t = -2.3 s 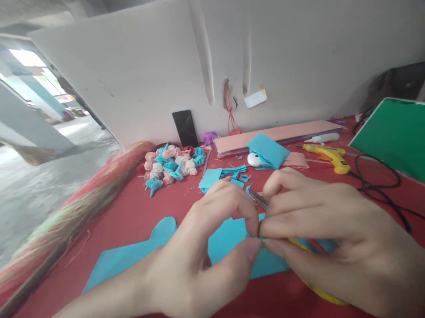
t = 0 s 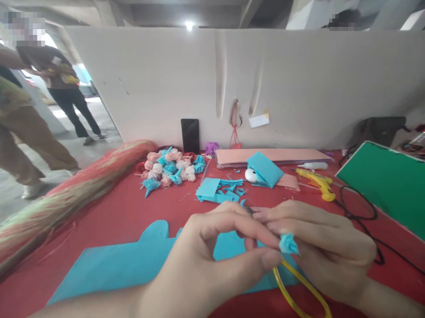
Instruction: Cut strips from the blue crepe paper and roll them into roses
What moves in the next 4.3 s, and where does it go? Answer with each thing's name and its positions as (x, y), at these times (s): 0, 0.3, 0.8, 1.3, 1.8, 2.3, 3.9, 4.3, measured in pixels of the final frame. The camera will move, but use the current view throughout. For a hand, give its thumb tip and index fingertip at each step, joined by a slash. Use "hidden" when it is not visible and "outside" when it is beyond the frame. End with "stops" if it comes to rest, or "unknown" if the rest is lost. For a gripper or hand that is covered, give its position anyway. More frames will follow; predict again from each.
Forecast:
small blue crepe paper rose: (288, 244) (287, 248) (283, 245) (275, 244) (282, 259) (277, 244) (322, 240) (361, 178)
left hand: (283, 257)/(282, 265) (280, 254)/(277, 265) (284, 250)/(272, 258) (282, 226)/(278, 238) (282, 242)/(272, 252) (282, 241)/(270, 241) (265, 226)/(278, 215) (264, 224)/(267, 230)
right hand: (279, 244)/(265, 239) (279, 244)/(261, 235) (283, 237)/(264, 238) (283, 230)/(267, 240) (289, 238)/(268, 247) (287, 234)/(269, 243) (306, 229)/(292, 237) (338, 184)/(338, 190)

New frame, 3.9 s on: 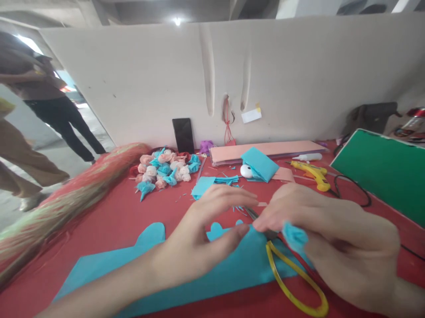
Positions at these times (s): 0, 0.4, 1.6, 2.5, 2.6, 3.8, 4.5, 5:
small blue crepe paper rose: (295, 236) (331, 169) hidden hidden (279, 180) (234, 218) stops
left hand: (248, 224)/(261, 212) (250, 221)/(253, 227) (213, 223)/(216, 220) (209, 230)/(213, 231) (209, 230)/(214, 231) (218, 231)/(219, 222) (215, 227)/(216, 219) (214, 226)/(214, 220)
right hand: (281, 226)/(266, 235) (311, 177)/(308, 183) unknown

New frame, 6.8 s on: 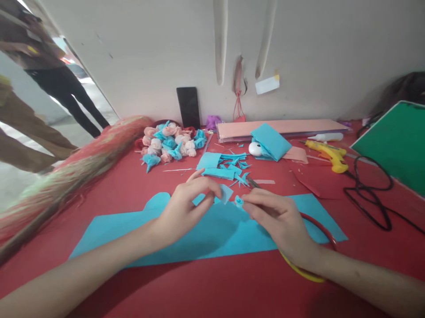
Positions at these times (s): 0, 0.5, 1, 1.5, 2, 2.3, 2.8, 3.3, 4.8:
small blue crepe paper rose: (238, 201) (259, 262) (253, 255) (245, 256) (257, 255) (266, 237) (254, 233) (251, 228) (251, 217)
blue crepe paper petal: (225, 193) (256, 222) (250, 219) (249, 223) (256, 217) (237, 193) (240, 220) (240, 207) (251, 211)
left hand: (212, 191)/(220, 200) (239, 248)/(258, 254) (242, 244)/(252, 252) (244, 245)/(247, 249) (244, 247)/(257, 250) (228, 210)/(248, 211) (230, 219)/(250, 226) (235, 209)/(244, 216) (251, 219)/(263, 220)
right hand: (241, 206)/(236, 210) (263, 248)/(259, 268) (249, 252)/(246, 261) (244, 253)/(242, 268) (263, 244)/(241, 248) (256, 232)/(243, 238) (249, 231)/(238, 226) (244, 227)/(236, 232) (245, 213)/(246, 204)

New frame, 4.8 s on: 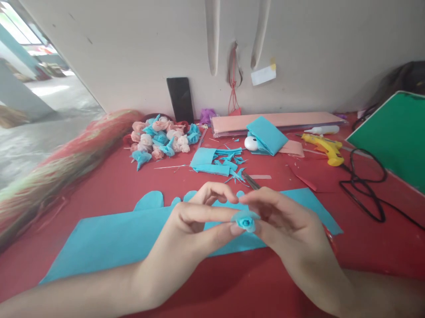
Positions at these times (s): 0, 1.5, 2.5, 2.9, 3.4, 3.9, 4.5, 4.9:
small blue crepe paper rose: (246, 222) (240, 217) (231, 239) (229, 242) (229, 245) (233, 246) (226, 242) (227, 238)
blue crepe paper petal: (245, 215) (239, 210) (239, 237) (238, 243) (242, 251) (242, 249) (235, 242) hidden
left hand: (246, 224)/(259, 227) (236, 225)/(242, 229) (240, 244)/(241, 242) (232, 247)/(241, 251) (230, 249)/(241, 255) (230, 250)/(243, 253) (224, 244)/(236, 247) (223, 241)/(237, 243)
right hand: (239, 216)/(240, 206) (236, 224)/(250, 240) (254, 245)/(250, 259) (253, 244)/(247, 256) (259, 252)/(254, 266) (245, 249)/(251, 257) (248, 239)/(244, 260) (245, 233)/(243, 257)

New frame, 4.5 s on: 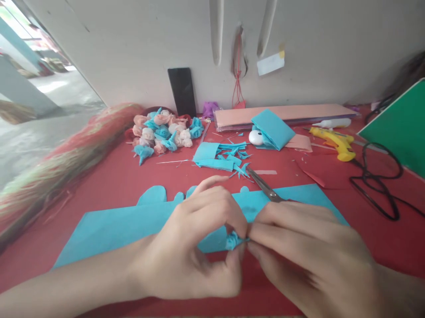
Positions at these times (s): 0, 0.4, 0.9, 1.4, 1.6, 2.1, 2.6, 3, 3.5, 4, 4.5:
small blue crepe paper rose: (233, 240) (233, 235) (236, 231) (257, 214) (259, 227) (261, 239) (262, 211) (257, 221) (258, 229) (255, 231) (253, 225)
left hand: (230, 242)/(245, 246) (230, 238)/(246, 242) (236, 239)/(247, 224) (244, 219)/(246, 231) (251, 237)/(248, 242) (259, 250)/(249, 255) (244, 227)/(234, 221) (246, 223)/(238, 235) (244, 230)/(243, 246) (237, 235)/(237, 243) (231, 240)/(233, 242)
right hand: (257, 237)/(252, 260) (254, 231)/(251, 255) (254, 222)/(247, 245) (255, 212)/(245, 229) (264, 215)/(242, 225) (266, 226)/(240, 233) (251, 220)/(242, 233) (239, 223)/(240, 258) (240, 229)/(243, 259) (238, 230)/(241, 256) (234, 233)/(248, 269)

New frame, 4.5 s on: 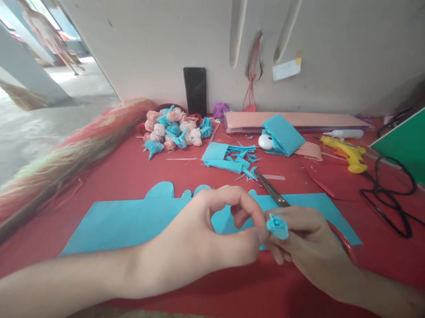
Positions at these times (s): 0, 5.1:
left hand: (253, 240)/(259, 242) (257, 226)/(273, 233)

